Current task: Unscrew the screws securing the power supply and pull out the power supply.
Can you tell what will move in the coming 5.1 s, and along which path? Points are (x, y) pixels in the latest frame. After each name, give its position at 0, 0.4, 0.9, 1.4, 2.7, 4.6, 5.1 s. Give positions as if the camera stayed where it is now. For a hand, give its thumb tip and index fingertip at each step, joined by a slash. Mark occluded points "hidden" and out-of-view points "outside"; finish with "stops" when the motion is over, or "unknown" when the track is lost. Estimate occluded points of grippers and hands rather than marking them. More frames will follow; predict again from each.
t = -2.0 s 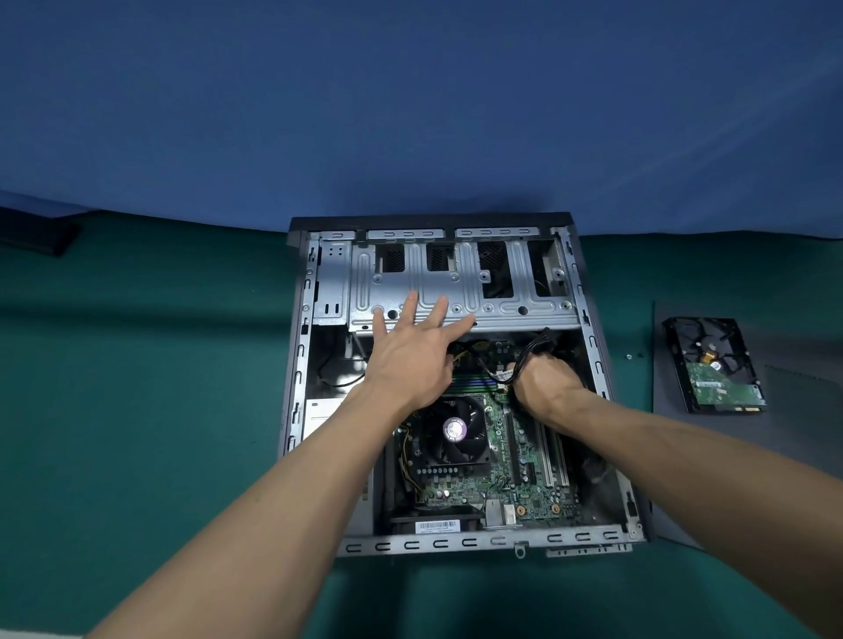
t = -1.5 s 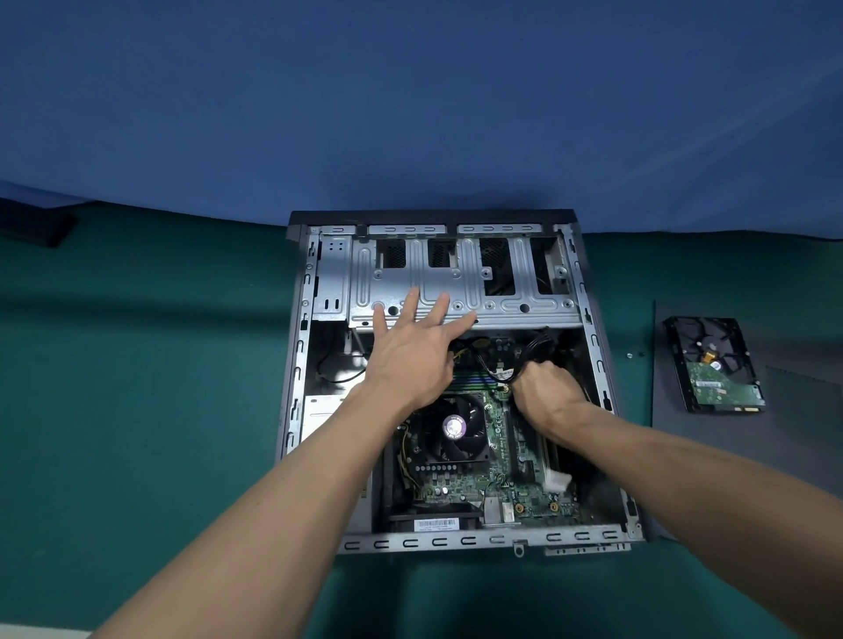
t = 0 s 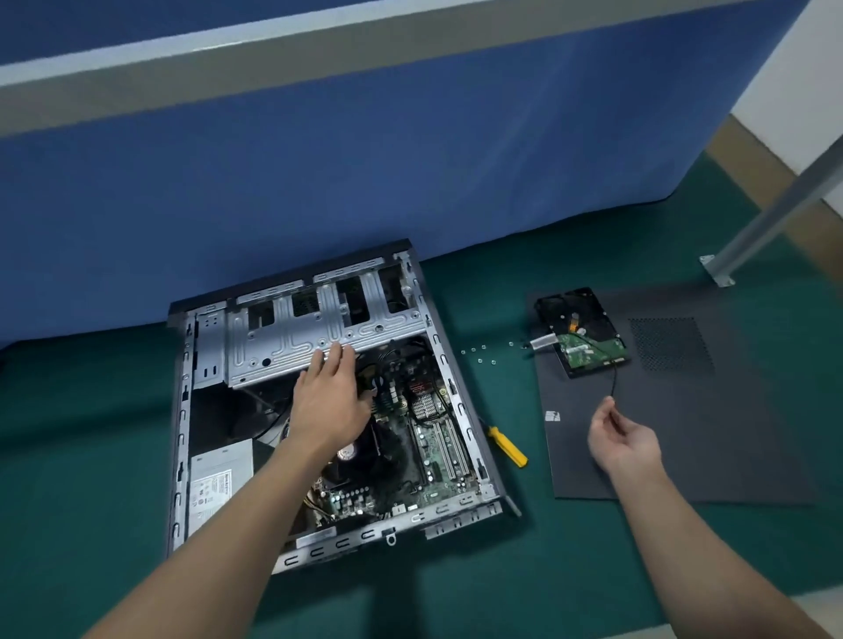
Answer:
thin black SATA data cable with white tag: (603, 358) (581, 374) stops
black drive power cable with connectors: (415, 353) (415, 353) (415, 353) (415, 353) (427, 352) (428, 372) (418, 412)
left hand: (371, 383)/(352, 342) (319, 395)/(302, 342) (326, 429)/(315, 384) (373, 441)/(343, 398) (379, 477)/(343, 401) (379, 474)/(344, 401) unknown
right hand: (613, 413)/(606, 397) (570, 383)/(566, 378) (355, 417)/(359, 371) (338, 382)/(363, 381) (358, 377)/(349, 368) (345, 386)/(351, 383) unknown

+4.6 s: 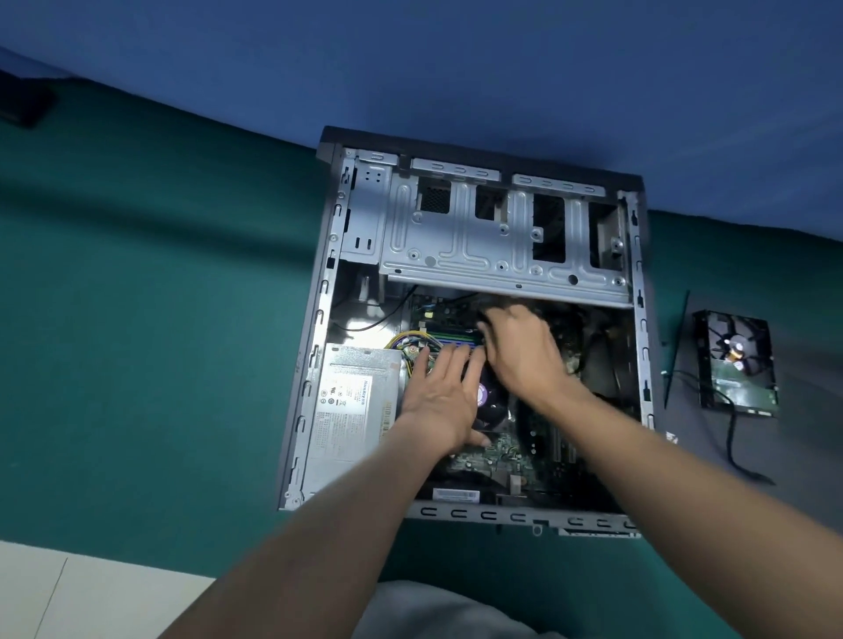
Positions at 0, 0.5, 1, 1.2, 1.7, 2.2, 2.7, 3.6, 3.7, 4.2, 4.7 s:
black drive power cable with connectors: (582, 345) (601, 404) (632, 500) (809, 525) outside outside (756, 446) (718, 466) stops
yellow-handled screwdriver: hidden hidden hidden hidden hidden (667, 459) (667, 459) (672, 442) (709, 431) (636, 581) outside

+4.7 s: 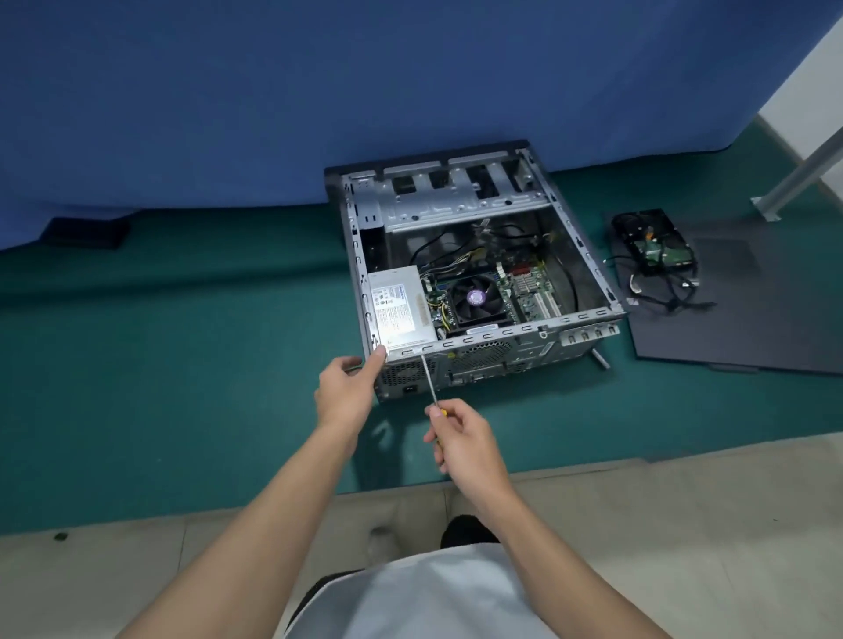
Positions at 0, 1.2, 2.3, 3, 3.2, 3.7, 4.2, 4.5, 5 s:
yellow-handled screwdriver: (439, 407) (398, 453) (397, 441) (401, 450) (398, 453) (399, 449) (408, 449) (403, 451) (400, 452)
left hand: (382, 344)/(365, 360) (386, 408)/(394, 402) (397, 412)/(394, 404) stops
right hand: (430, 408)/(423, 416) (397, 445)/(388, 450) (394, 435)/(396, 452) (396, 473)/(410, 474) (396, 464)/(395, 470) (393, 472)/(390, 471) (399, 472)/(397, 470) (397, 480)/(407, 462) (387, 480)/(393, 473)

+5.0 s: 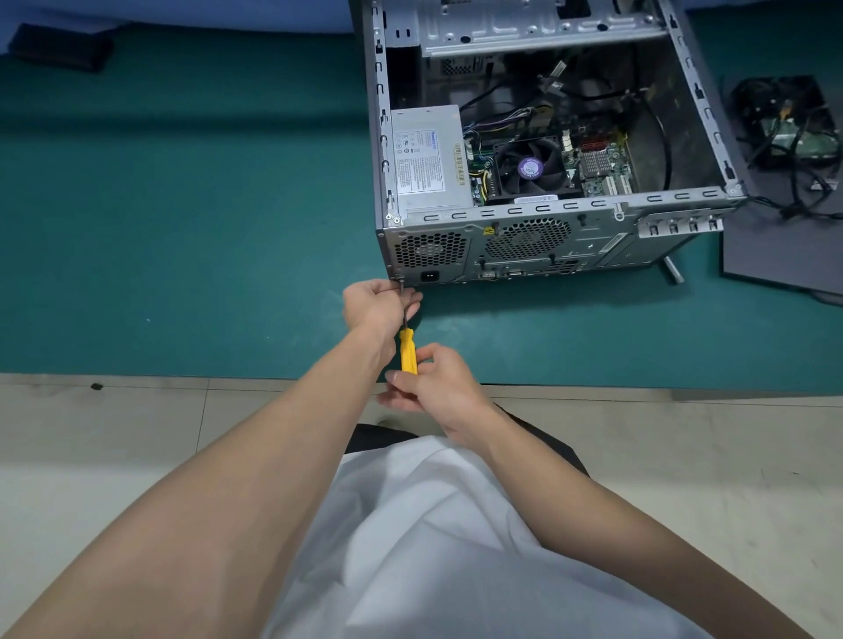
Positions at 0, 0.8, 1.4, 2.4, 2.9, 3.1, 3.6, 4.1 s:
yellow-handled screwdriver: (407, 341) (410, 340) (402, 346) (564, 304) (708, 190) (822, 126) (681, 114) (710, 109)
small silver screw: (400, 282) (401, 281) (400, 283) (471, 265) (640, 185) (755, 128) hidden hidden
left hand: (408, 300)/(408, 292) (412, 301)/(408, 290) (400, 294)/(403, 290) (466, 264)/(472, 266) (636, 182)/(638, 181) (656, 121)/(627, 140) (600, 129)/(576, 173) (602, 133)/(579, 175)
right hand: (390, 373)/(398, 366) (396, 370)/(408, 358) (400, 356)/(397, 357) (517, 283)/(523, 317) (656, 171)/(651, 183) (770, 112)/(766, 125) (688, 119)/(678, 120) (704, 120)/(704, 117)

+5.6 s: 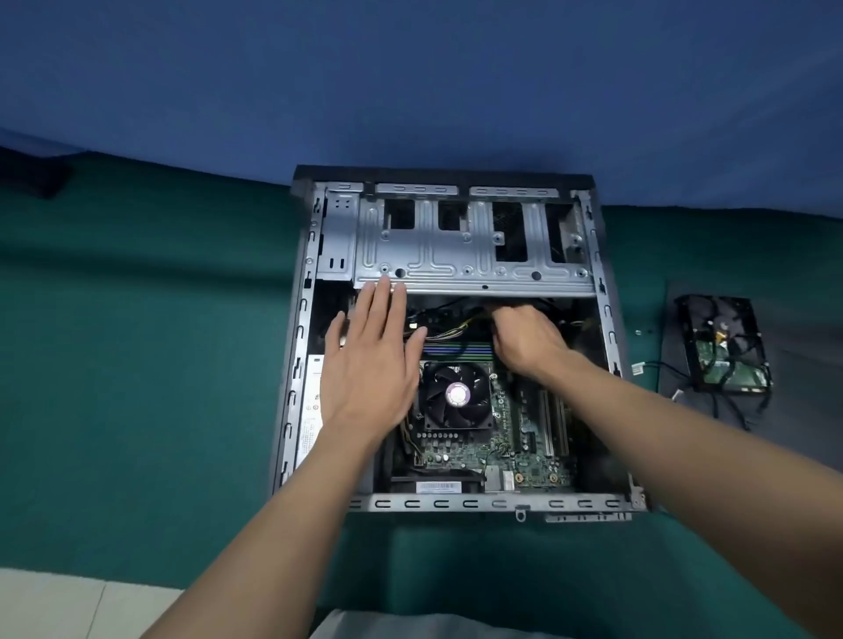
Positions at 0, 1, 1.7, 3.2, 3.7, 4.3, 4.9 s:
left hand: (417, 327)/(393, 280) (409, 328)/(391, 282) (408, 330)/(391, 284) (362, 378)/(342, 345) (358, 379)/(342, 348) stops
right hand: (511, 330)/(503, 330) (490, 322)/(489, 317) (493, 330)/(484, 312) (406, 436)/(404, 436) (434, 452)/(443, 448) (408, 450)/(442, 444) (412, 444)/(437, 454)

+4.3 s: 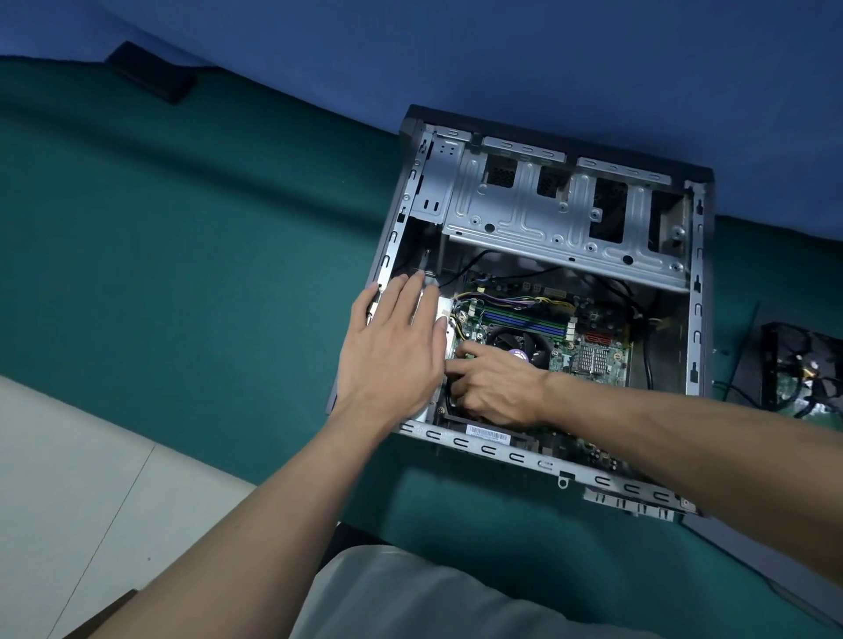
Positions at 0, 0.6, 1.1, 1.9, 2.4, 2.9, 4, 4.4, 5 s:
silver power supply unit: (437, 349) (437, 349) (437, 349) (437, 349) (437, 349) (437, 349) (437, 349) (411, 329) (409, 325)
left hand: (433, 315)/(424, 290) (435, 317)/(425, 291) (434, 317)/(423, 293) (435, 318)/(424, 293) (428, 336)/(420, 291) (414, 439)/(403, 343) (337, 398)/(386, 353) (357, 388)/(389, 349) (401, 350)/(349, 288)
right hand: (457, 401)/(490, 405) (460, 398)/(484, 412) (465, 390)/(482, 408) (479, 318)/(467, 292) (570, 334)/(559, 306) (479, 358)/(489, 333) (421, 435)/(445, 364) (414, 436)/(443, 353) (401, 384)/(441, 250)

